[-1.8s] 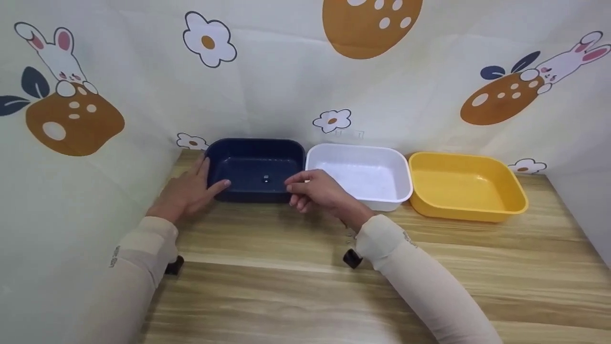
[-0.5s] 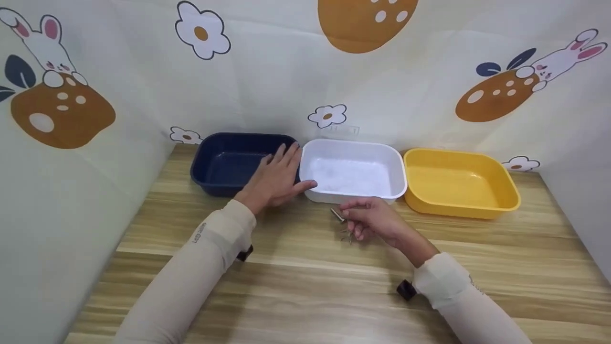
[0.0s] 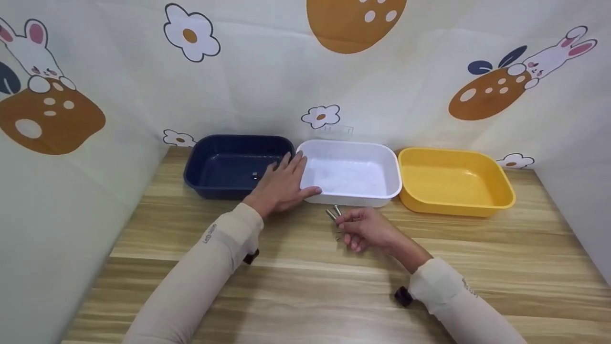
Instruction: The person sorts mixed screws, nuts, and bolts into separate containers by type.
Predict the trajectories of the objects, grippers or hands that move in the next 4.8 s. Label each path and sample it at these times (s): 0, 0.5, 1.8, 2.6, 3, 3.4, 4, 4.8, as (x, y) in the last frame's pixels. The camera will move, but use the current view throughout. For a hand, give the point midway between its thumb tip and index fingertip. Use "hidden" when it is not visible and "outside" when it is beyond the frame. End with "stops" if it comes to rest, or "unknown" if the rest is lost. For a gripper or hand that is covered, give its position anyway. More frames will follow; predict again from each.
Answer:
silver bolt: hidden hidden (353, 229) (350, 224) (355, 202) (351, 182) (344, 171) (333, 192)
right hand: (334, 229) (340, 232) (343, 237) (340, 232) (344, 209) (340, 189) (335, 176) (335, 173)

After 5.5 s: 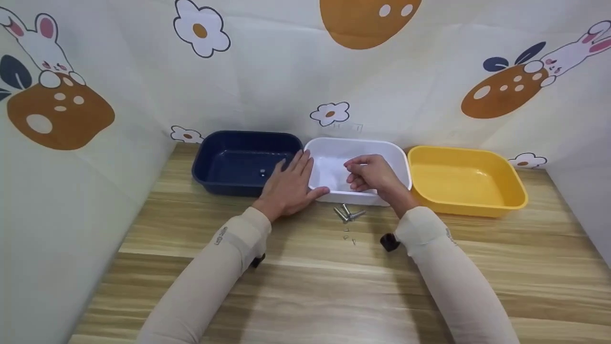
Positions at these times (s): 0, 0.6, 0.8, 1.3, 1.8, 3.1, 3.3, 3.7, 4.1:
right hand: (342, 170) (345, 165) (345, 164) (345, 167) (354, 183) (352, 218) (350, 221) stops

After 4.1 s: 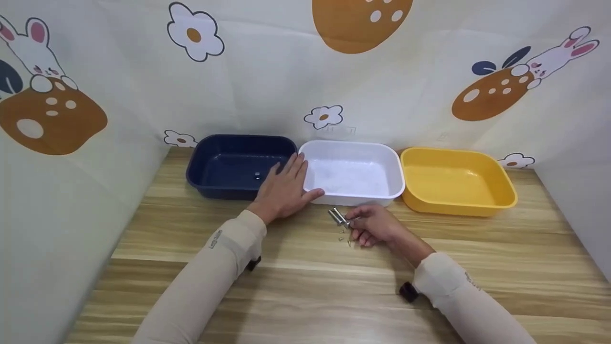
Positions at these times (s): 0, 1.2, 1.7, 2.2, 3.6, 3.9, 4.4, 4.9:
silver bolt: (350, 222) (349, 225) (349, 225) (351, 211) (353, 163) (348, 164) (347, 191) hidden
right hand: (344, 225) (344, 230) (344, 229) (347, 215) (347, 169) (342, 169) (344, 174) (344, 174)

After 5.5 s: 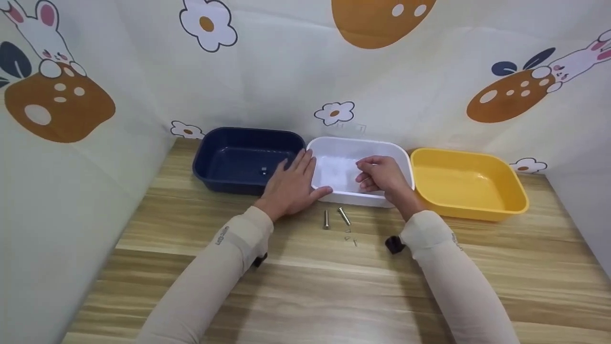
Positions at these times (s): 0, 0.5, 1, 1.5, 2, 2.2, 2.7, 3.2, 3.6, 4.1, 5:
right hand: (353, 168) (354, 164) (356, 158) (355, 165) (338, 190) (334, 194) (325, 212) (323, 220) (321, 224) (320, 229) (320, 221)

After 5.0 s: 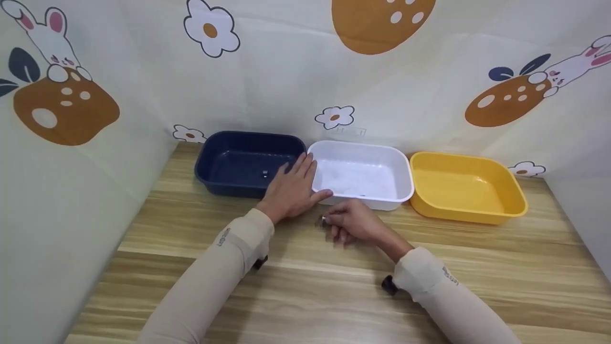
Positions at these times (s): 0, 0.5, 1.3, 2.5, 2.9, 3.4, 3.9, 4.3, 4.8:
silver bolt: (327, 219) (339, 198) (359, 161) (353, 193) stops
right hand: (321, 223) (333, 203) (351, 169) (353, 170) (353, 169) (353, 167) (351, 165) (350, 168) (348, 181)

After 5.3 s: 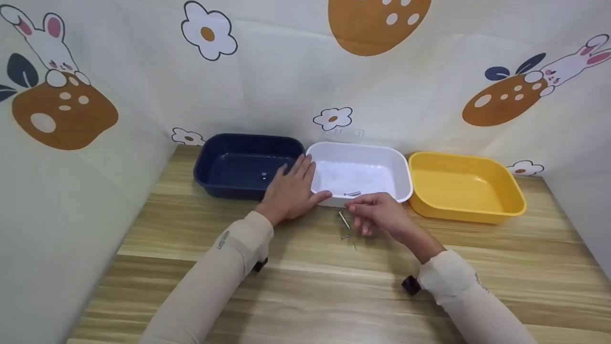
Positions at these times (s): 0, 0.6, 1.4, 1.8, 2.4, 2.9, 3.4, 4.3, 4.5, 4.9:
silver bolt: (344, 220) (343, 219) (339, 222) (341, 223) (341, 226) (339, 224) (345, 205) (360, 171) stops
right hand: (343, 210) (340, 222) (337, 226) (336, 228) (336, 229) (334, 227) (340, 209) (350, 176) stops

